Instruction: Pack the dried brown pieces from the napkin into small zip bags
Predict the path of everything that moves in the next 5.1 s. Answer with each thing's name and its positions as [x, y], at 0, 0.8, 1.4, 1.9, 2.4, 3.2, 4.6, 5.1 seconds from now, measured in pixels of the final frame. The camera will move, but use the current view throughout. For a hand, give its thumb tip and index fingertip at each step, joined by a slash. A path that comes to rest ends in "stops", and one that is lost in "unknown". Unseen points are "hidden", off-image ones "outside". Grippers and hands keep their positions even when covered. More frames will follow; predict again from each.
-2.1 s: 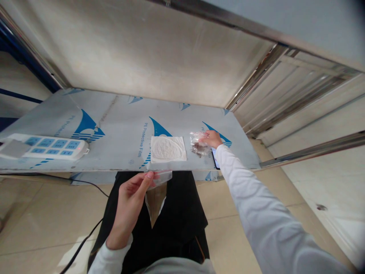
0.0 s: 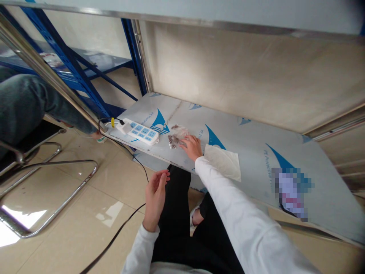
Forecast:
small clear zip bag: hidden [206, 172] [216, 187] [219, 193] [221, 191] [234, 174] [226, 154] [222, 154]
left hand: [167, 172]/[168, 171] [207, 161]/[204, 161] [225, 180]/[221, 179] [226, 188]/[222, 189] [216, 188]/[214, 191] [223, 171]/[217, 183] [199, 178]/[198, 183] [199, 179]/[198, 183]
right hand: [180, 145]/[180, 141] [214, 158]/[212, 159] [224, 188]/[217, 188] [227, 193]/[223, 193] [231, 198]/[235, 185] [228, 179]/[229, 170] [231, 152]/[229, 153] [225, 152]/[224, 154]

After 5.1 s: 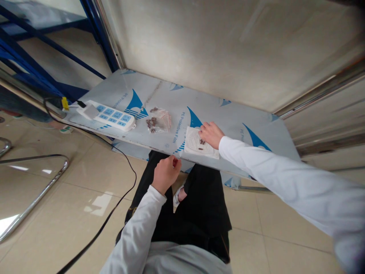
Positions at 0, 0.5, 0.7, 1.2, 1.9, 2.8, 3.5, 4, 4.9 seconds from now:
small clear zip bag: [202, 135] [212, 134] [208, 135] [204, 138] [172, 139] [169, 136] stops
small clear zip bag: hidden hidden hidden hidden hidden [169, 117] [201, 160] [198, 167] [202, 174]
left hand: [179, 161]/[178, 165] [178, 162]/[177, 166] [181, 160]/[181, 165] [182, 160]/[181, 165] [171, 157]/[171, 160] [165, 155]/[165, 149] [196, 158]/[191, 156] [204, 161]/[202, 163] [201, 172]/[196, 179]
right hand: [204, 133]/[204, 135] [215, 134]/[211, 131] [213, 131]/[211, 133] [207, 134]/[206, 137] [175, 144]/[176, 132] [172, 109]/[170, 110] [209, 163]/[203, 165] [207, 175]/[198, 167] [211, 172]/[209, 177]

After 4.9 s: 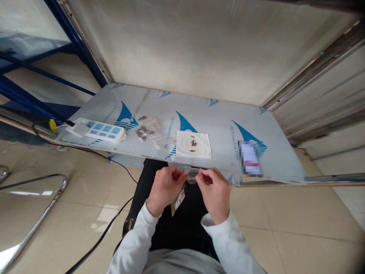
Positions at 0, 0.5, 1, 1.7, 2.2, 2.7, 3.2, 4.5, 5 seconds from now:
small clear zip bag: [192, 176] [193, 183] [194, 173] [196, 140] [162, 138] [160, 139] hidden hidden hidden
small clear zip bag: hidden hidden hidden hidden hidden hidden [155, 128] [192, 162] [192, 169]
left hand: [188, 175]/[185, 182] [187, 176]/[187, 185] [183, 164]/[177, 176] [168, 164]/[166, 175] [162, 164]/[161, 173] [156, 165]/[156, 174] [152, 165]/[153, 174] [201, 161]/[198, 163] [204, 166]/[199, 170]
right hand: [197, 173]/[196, 178] [186, 201]/[186, 169] [189, 177]/[191, 167] [200, 143]/[195, 139] [160, 146]/[160, 133] [158, 125]/[158, 118] [152, 126]/[157, 124] [199, 169]/[197, 163] [203, 173]/[197, 175]

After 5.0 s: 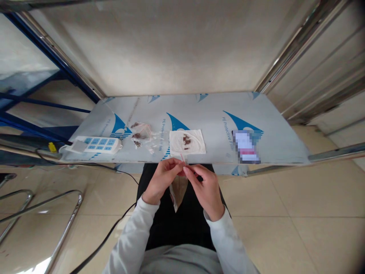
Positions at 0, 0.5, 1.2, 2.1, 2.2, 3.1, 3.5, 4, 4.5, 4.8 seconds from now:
small clear zip bag: [181, 167] [187, 182] [194, 168] [190, 137] [190, 137] [187, 136] [168, 132] [155, 145] hidden hidden
small clear zip bag: hidden hidden hidden hidden hidden hidden hidden [146, 134] [146, 128] [143, 118]
left hand: [187, 163]/[185, 167] [189, 177]/[187, 184] [184, 158]/[183, 170] [144, 169]/[147, 182] [145, 170]/[148, 182] [145, 175]/[149, 183] [145, 177]/[149, 186] [141, 178]/[146, 186] [143, 178]/[147, 186] [132, 167]/[138, 168]
right hand: [186, 170]/[182, 172] [190, 179]/[187, 184] [186, 182]/[183, 157] [191, 141]/[186, 134] [190, 140]/[186, 134] [186, 140]/[184, 137] [164, 141]/[161, 132] [147, 132]/[151, 128] [143, 128]/[147, 125] [137, 120]/[141, 120]

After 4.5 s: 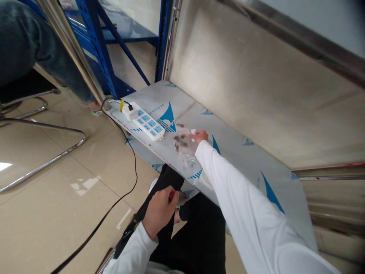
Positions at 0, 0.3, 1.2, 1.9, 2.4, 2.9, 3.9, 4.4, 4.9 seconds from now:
small clear zip bag: [191, 137] [207, 136] [232, 238] [235, 236] [235, 242] [229, 212] [228, 184] [227, 178] [225, 173]
left hand: [177, 191]/[175, 200] [186, 182]/[186, 184] [244, 227]/[233, 221] [232, 230]/[228, 231] [241, 233]/[237, 232] [229, 202]/[231, 203] [220, 191]/[217, 191] [208, 207]/[207, 209] [202, 205]/[203, 207]
right hand: [188, 135]/[193, 134] [202, 134]/[204, 135] [236, 235]/[234, 227] [241, 239]/[236, 235] outside/[239, 214] [226, 219]/[228, 205] [222, 190]/[225, 182] unknown

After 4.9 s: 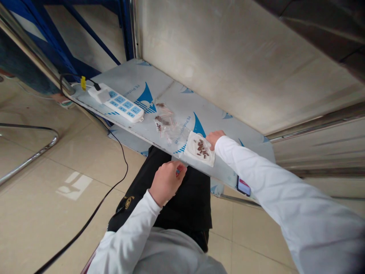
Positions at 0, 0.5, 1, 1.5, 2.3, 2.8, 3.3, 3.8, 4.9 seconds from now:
small clear zip bag: [208, 144] [195, 135] [196, 131] [210, 142] [208, 143] [200, 135] [211, 142] [211, 143] [172, 134]
left hand: [184, 169]/[186, 172] [178, 166]/[179, 170] [171, 165]/[173, 167] [158, 144]/[156, 139] [202, 148]/[201, 149] [191, 157]/[192, 155] [206, 153]/[205, 150] [205, 158]/[204, 156] [159, 123]/[156, 120]
right hand: [210, 148]/[206, 144] [195, 144]/[189, 130] [192, 137]/[191, 126] [209, 147]/[208, 138] [213, 148]/[207, 140] [199, 141]/[197, 128] [214, 148]/[211, 140] [215, 148]/[209, 140] [168, 136]/[168, 128]

